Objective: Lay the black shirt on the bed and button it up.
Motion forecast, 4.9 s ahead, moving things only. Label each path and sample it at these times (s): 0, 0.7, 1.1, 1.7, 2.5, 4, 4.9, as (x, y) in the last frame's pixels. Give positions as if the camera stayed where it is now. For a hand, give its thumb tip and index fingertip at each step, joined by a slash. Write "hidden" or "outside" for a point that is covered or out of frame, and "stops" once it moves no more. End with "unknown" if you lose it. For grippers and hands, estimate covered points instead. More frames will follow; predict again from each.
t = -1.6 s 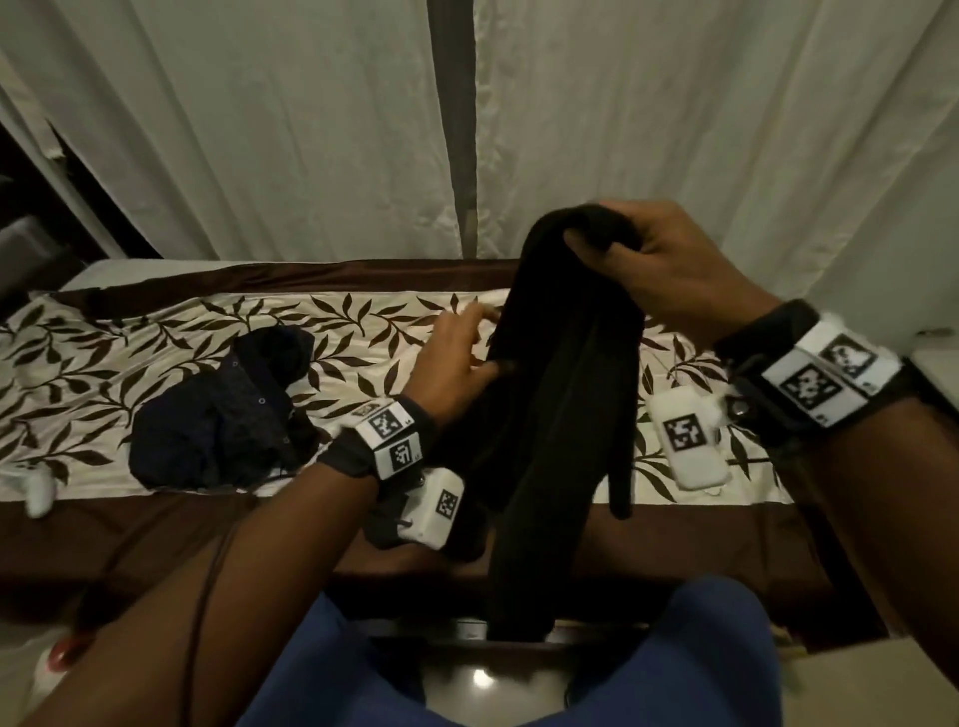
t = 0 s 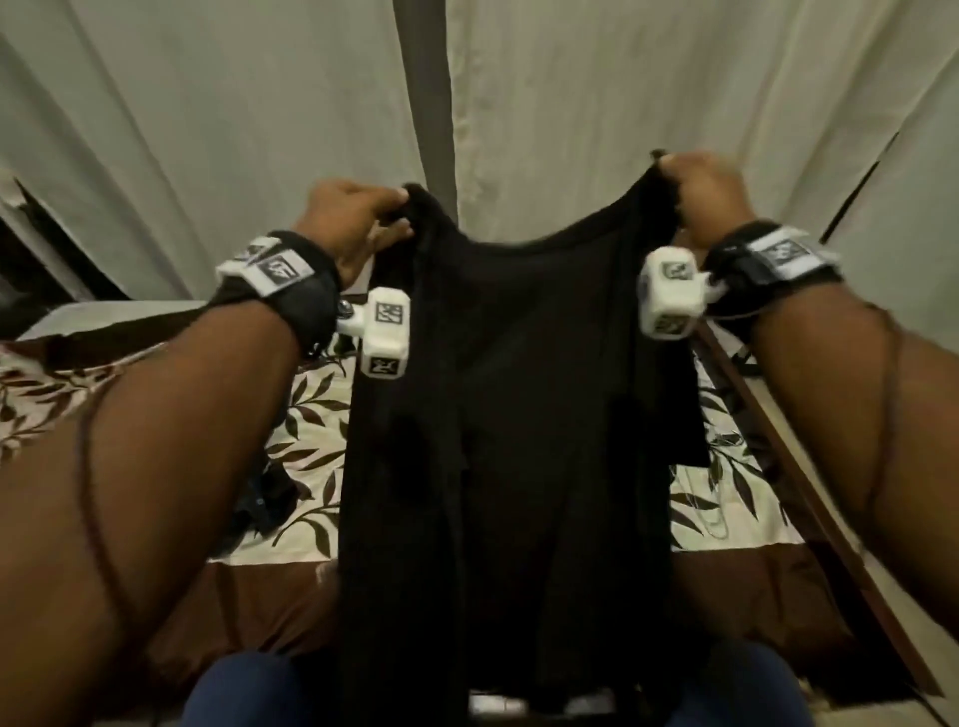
black shirt: (517, 465) (500, 507) (494, 500) (493, 476) (506, 470) (526, 474) (523, 477)
left hand: (404, 202)/(400, 201) (415, 595)/(410, 584) (436, 583)/(428, 567) (393, 471)/(403, 464) (407, 447)/(417, 439) (462, 426)/(469, 435) (484, 499)/(461, 494)
right hand: (646, 164)/(653, 171) (611, 580)/(615, 557) (566, 535)/(565, 520) (474, 446)/(470, 446) (507, 429)/(507, 429) (583, 490)/(583, 490) (491, 563)/(479, 560)

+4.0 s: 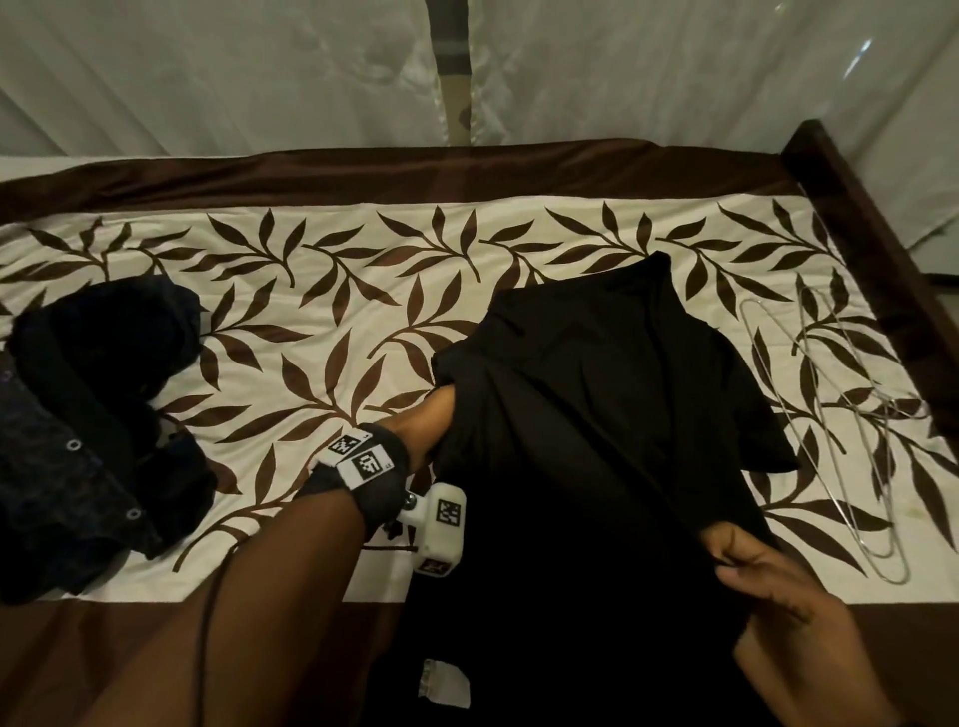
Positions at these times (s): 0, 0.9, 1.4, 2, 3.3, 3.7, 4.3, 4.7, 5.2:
black shirt: (592, 495) (581, 489) (564, 487) (548, 486) (567, 472) (583, 478) (582, 470) (575, 465) (560, 439)
metal wire hanger: (832, 427) (832, 427) (811, 419) (826, 414) (628, 431) (742, 401) (711, 391) (594, 348) (539, 330)
left hand: (475, 391)/(487, 399) (512, 526)/(472, 502) unknown
right hand: (737, 581)/(718, 557) (529, 671)/(504, 655) (837, 531)/(861, 507) (848, 525)/(876, 515) (679, 592)/(703, 414) (765, 471)/(786, 390) (755, 452)/(764, 367) (616, 393)/(618, 316) (559, 353)/(566, 300)

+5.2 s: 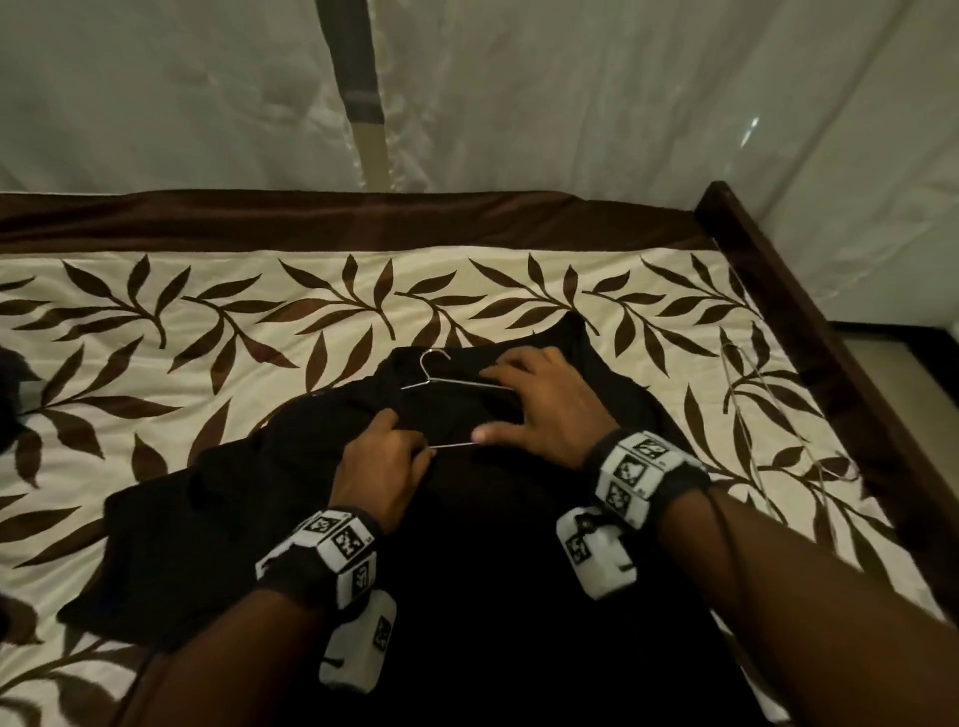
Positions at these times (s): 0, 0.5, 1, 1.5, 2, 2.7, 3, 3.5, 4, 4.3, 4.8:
black shirt: (479, 532) (471, 520) (480, 556) (436, 583) (441, 588) (451, 593) (453, 591) (452, 601) stops
metal wire hanger: (442, 411) (417, 411) (410, 418) (414, 436) stops
left hand: (434, 447)/(430, 448) (421, 451)/(409, 444) (435, 438)/(425, 437) (389, 482)/(418, 427) (422, 463)/(424, 451) (450, 450)/(438, 465) (444, 464)/(446, 468) (440, 471)/(458, 470) (445, 462)/(446, 457) (453, 468)/(456, 459) (440, 472)/(441, 455)
right hand: (477, 427)/(485, 363) (570, 344)/(582, 331) (532, 430)/(528, 368) (488, 436)/(488, 422) (480, 462)/(480, 454) (477, 461)/(478, 444) (479, 471)/(474, 456) (471, 459)/(467, 446) (467, 464)/(462, 451) (465, 469)/(461, 458) (462, 473)/(459, 460)

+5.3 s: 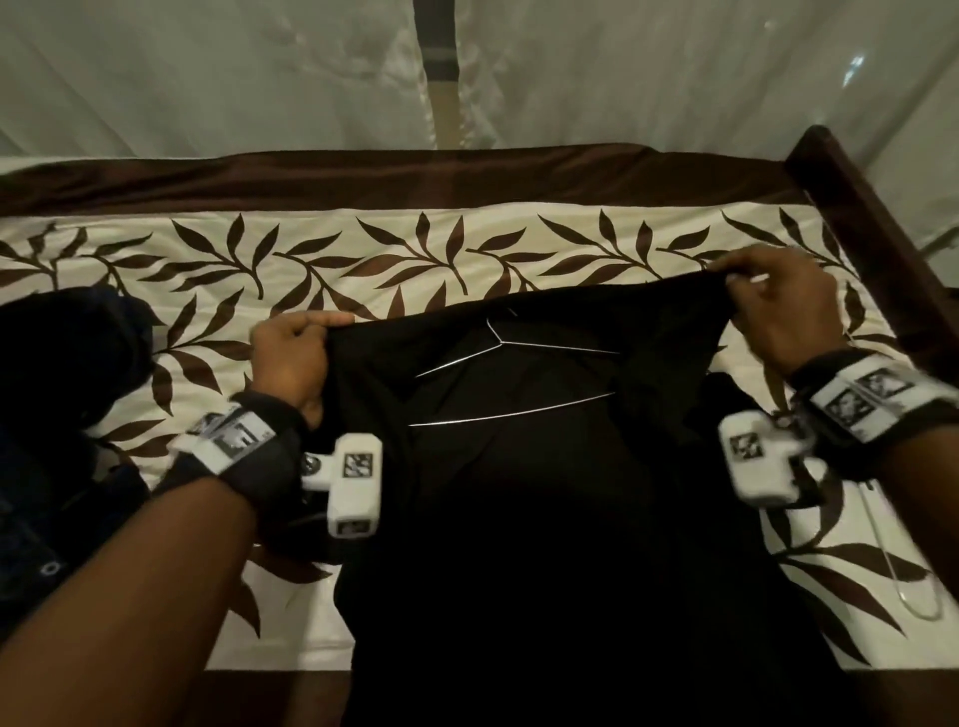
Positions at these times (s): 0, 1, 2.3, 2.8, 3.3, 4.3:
black shirt: (547, 495) (649, 338) hidden hidden hidden hidden
left hand: (319, 336)/(353, 320) outside unknown

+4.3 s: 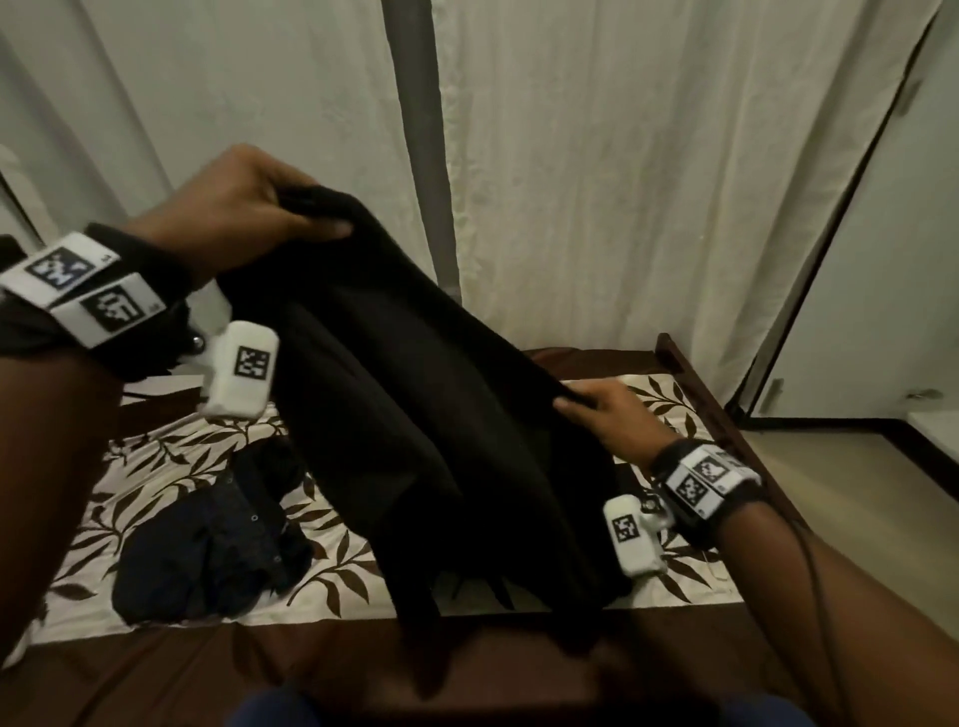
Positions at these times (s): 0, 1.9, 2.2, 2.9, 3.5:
black shirt: (442, 420) (499, 544) (503, 519) (490, 515) (516, 403)
left hand: (346, 228)/(350, 213) (534, 365)/(541, 379) (532, 359)/(541, 377) (514, 246)/(512, 238) (431, 139)/(376, 117)
right hand: (556, 405)/(544, 410) (529, 455)/(511, 453) (512, 516)/(505, 518) (513, 380)/(523, 347) (562, 275)/(552, 285)

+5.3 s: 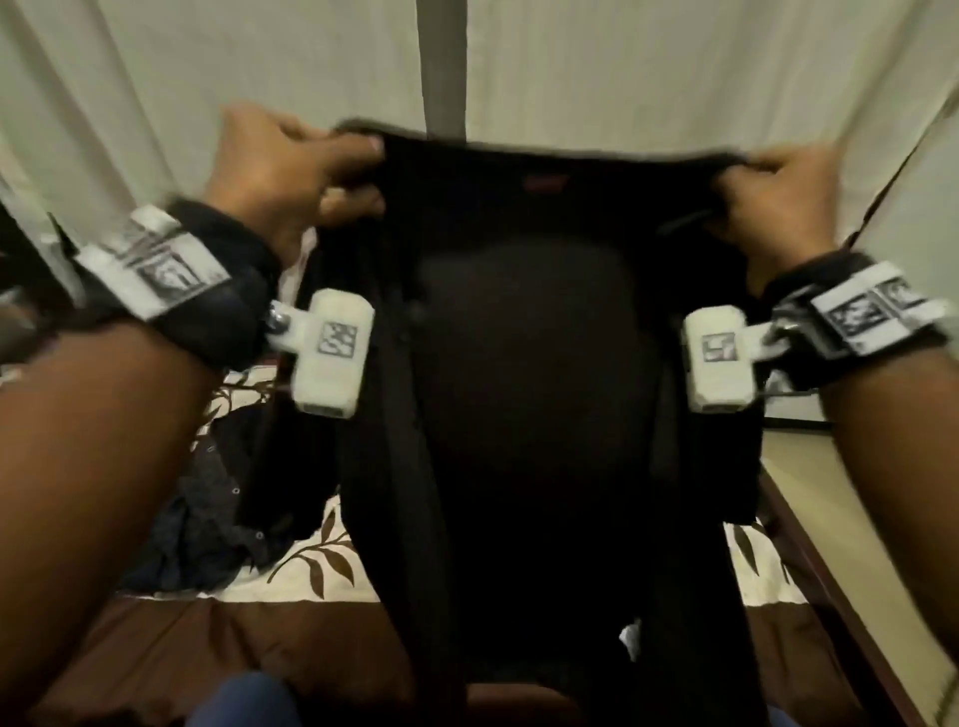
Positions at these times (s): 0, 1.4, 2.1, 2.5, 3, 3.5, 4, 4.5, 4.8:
black shirt: (532, 405) (505, 489) (513, 495) (511, 495) (504, 497) (510, 480) (514, 511) (522, 517) (523, 511)
metal wire hanger: hidden (427, 447) (421, 460) (444, 425) (453, 428) (501, 327) (540, 445) (545, 481) (544, 484)
left hand: (389, 144)/(353, 159) (460, 528)/(450, 508) (488, 539)/(483, 500) (475, 531)/(466, 508) (466, 518)/(459, 501) (416, 442)/(417, 439) (459, 460)/(431, 440) (434, 428)/(436, 429) (425, 426)/(429, 421)
right hand: (712, 178)/(703, 186) (440, 458)/(454, 464) (437, 478)/(431, 446) (448, 429)/(454, 423) (462, 447)/(467, 427) (504, 324)/(499, 322) (549, 440)/(537, 435) (539, 472)/(549, 429) (556, 513)/(562, 469)

